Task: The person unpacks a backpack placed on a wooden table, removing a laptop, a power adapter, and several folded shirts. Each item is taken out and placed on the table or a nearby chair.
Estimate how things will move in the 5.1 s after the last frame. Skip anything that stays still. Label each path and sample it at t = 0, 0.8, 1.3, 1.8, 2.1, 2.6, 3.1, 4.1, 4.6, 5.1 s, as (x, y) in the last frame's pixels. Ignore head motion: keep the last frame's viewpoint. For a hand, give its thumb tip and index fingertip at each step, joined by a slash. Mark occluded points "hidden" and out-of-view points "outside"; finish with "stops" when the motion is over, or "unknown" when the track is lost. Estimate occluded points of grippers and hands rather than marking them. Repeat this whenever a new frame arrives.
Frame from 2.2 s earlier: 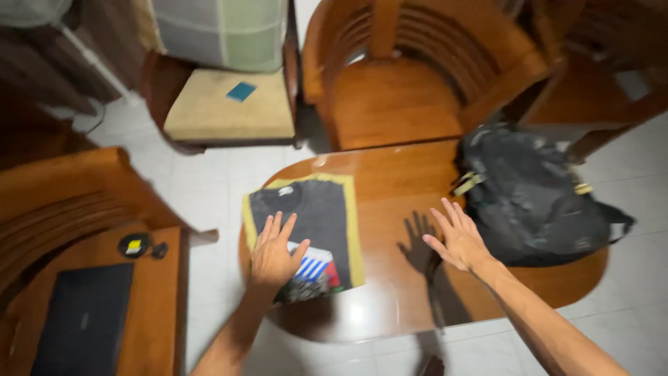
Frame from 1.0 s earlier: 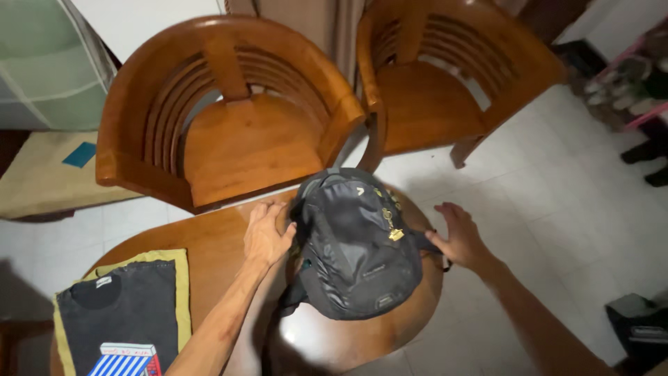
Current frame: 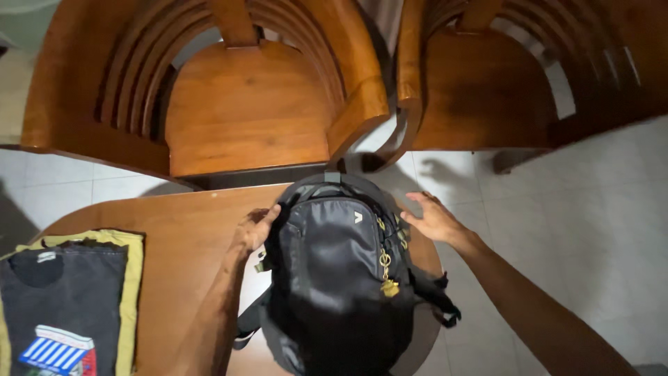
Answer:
black backpack: (338, 277) (342, 269) (334, 273) (327, 307) (322, 325) (330, 311) (334, 325) (324, 351) (317, 350) (321, 346)
light blue polo shirt: hidden hidden hidden hidden hidden (376, 275) (360, 296) (344, 311) (396, 293) (390, 282)
left hand: (278, 208)/(269, 212) (305, 214)/(292, 214) (288, 229)/(271, 219) (288, 273)/(272, 218) (271, 293)/(273, 253) (281, 292)/(275, 255) (282, 339)/(278, 233) (263, 340)/(244, 250) (273, 321)/(265, 269) (284, 281)/(267, 271)
right hand: (401, 216)/(408, 195) (376, 208)/(395, 193) (390, 223)/(413, 192) (376, 260)/(416, 201) (385, 298)/(426, 235) (387, 335)/(384, 296) (406, 329)/(384, 309) (399, 341)/(396, 309) (441, 328)/(432, 291) (430, 310)/(422, 270)

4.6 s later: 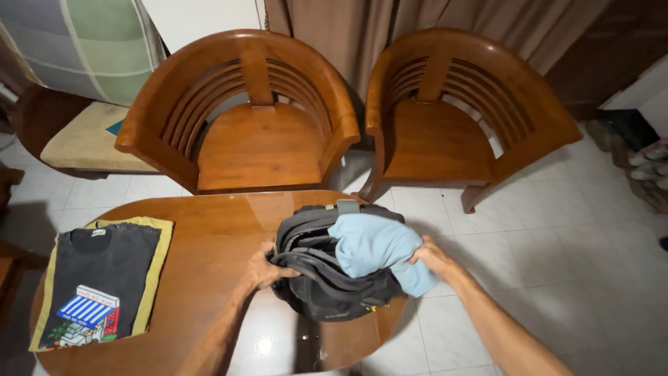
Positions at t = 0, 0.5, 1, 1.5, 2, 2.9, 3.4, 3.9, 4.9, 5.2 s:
black backpack: (332, 276) (334, 277) (344, 273) (335, 272) (374, 234) stops
light blue polo shirt: (380, 249) (373, 238) (364, 197) (363, 186) (362, 202) (270, 260) (259, 262) (271, 260) (129, 307) (130, 319)
left hand: (300, 273)/(288, 244) (303, 244)/(289, 246) (306, 231)/(289, 230) (298, 230)/(285, 232) (335, 221)/(311, 196) (268, 245)/(267, 235) (232, 249)/(234, 240) (234, 263)/(238, 252) (78, 317)/(89, 312) (95, 316)/(104, 304)
right hand: (412, 261)/(404, 244) (401, 246)/(393, 228) (384, 209)/(385, 212) (381, 193)/(381, 180) (380, 200)/(376, 201) (307, 225)/(298, 215) (286, 260)/(271, 228) (286, 227)/(282, 222) (136, 287)/(145, 278) (138, 300)/(149, 288)

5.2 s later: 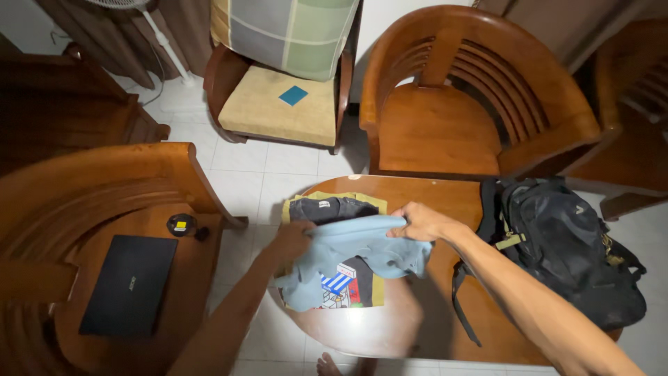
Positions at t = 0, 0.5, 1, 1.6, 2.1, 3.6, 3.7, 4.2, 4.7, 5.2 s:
light blue polo shirt: (350, 253) (356, 257) (343, 254) (346, 256) (342, 232) (355, 263) (355, 261) (346, 196) (342, 216) (352, 237)
left hand: (307, 239)/(313, 231) (310, 227)/(310, 221) (294, 237)/(285, 226) (290, 254)/(282, 262) (296, 230)/(292, 229) (331, 227)/(334, 215) (331, 227)/(333, 212) (322, 186)/(327, 175) (318, 255)/(327, 243) (324, 256)/(311, 255)
right hand: (388, 239)/(388, 231) (382, 223)/(390, 210) (379, 202)/(385, 191) (377, 203)/(388, 181) (380, 210)/(393, 188) (362, 233)/(365, 216) (366, 230)/(366, 213) (368, 195)/(367, 181) (364, 261)/(353, 241) (384, 260)/(393, 247)

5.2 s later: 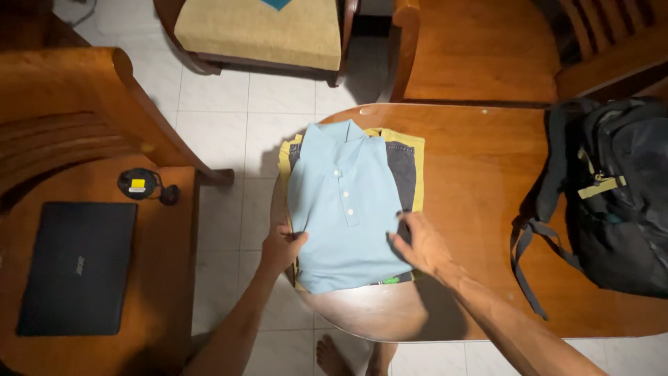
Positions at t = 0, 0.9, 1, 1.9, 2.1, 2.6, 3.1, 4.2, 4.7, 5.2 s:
black backpack: (618, 198) (618, 198) (618, 198) (618, 198) (618, 198) (618, 198) (618, 198) outside outside outside
left hand: (307, 234)/(290, 233) (296, 194)/(292, 199) (313, 225)/(300, 228) (308, 223)/(292, 202) (360, 228)/(344, 203) (564, 226)/(544, 201) (616, 186)/(596, 170) (654, 157)/(617, 151) (665, 185)/(658, 143) (638, 206)/(604, 180)
right hand: (389, 240)/(400, 220) (394, 204)/(398, 204) (392, 230)/(399, 222) (487, 226)/(493, 208) (566, 246)/(570, 227) outside outside outside outside outside

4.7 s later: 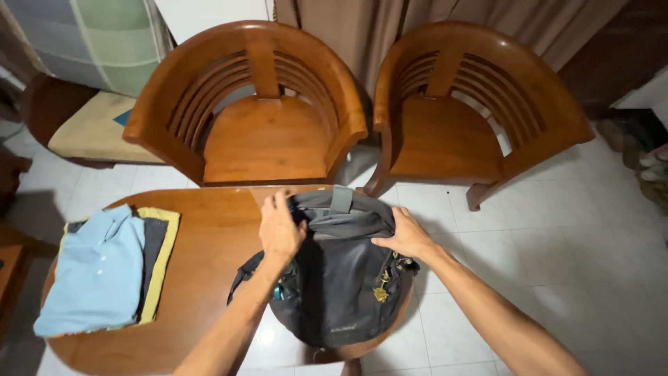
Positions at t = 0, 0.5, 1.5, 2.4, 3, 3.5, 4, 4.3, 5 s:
black backpack: (339, 269) (339, 264) (336, 261) (341, 258) (345, 260) (352, 257) (351, 242) (353, 245) (347, 254)
off-white shirt: hidden hidden (333, 256) (342, 248) (374, 228) (371, 208) (404, 216) (402, 205) (383, 185)
left hand: (302, 225)/(290, 198) (313, 240)/(304, 223) (298, 297)/(295, 265) (278, 219)/(295, 238) (288, 223)/(282, 219) (294, 209)/(296, 214) (308, 207)/(309, 211) (322, 223)/(309, 216) (359, 204)/(359, 202)
right hand: (374, 241)/(391, 211) (377, 252)/(392, 202) (351, 254)/(349, 239) (358, 259)/(344, 231) (416, 230)/(402, 206) (404, 213)/(397, 202) (391, 212)/(392, 204) (391, 211)/(389, 204) (414, 194)/(403, 190)

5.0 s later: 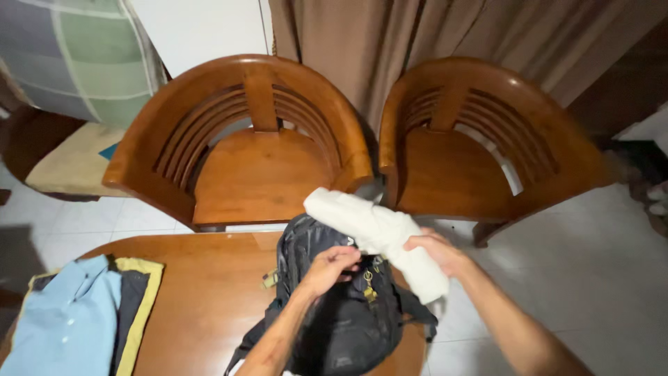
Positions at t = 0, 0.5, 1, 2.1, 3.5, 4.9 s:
off-white shirt: (378, 235) (360, 269) (312, 271) (338, 307) (336, 300) (201, 336)
left hand: (353, 254)/(354, 251) (322, 253)/(335, 249) (302, 243)/(307, 248) (326, 267)/(330, 249) (299, 293)/(299, 260) (146, 341)/(154, 331)
right hand: (407, 247)/(398, 240) (392, 279)/(376, 282) (326, 296)/(343, 254) (350, 303)/(361, 270) (349, 263)/(345, 263) (247, 311)/(247, 290)

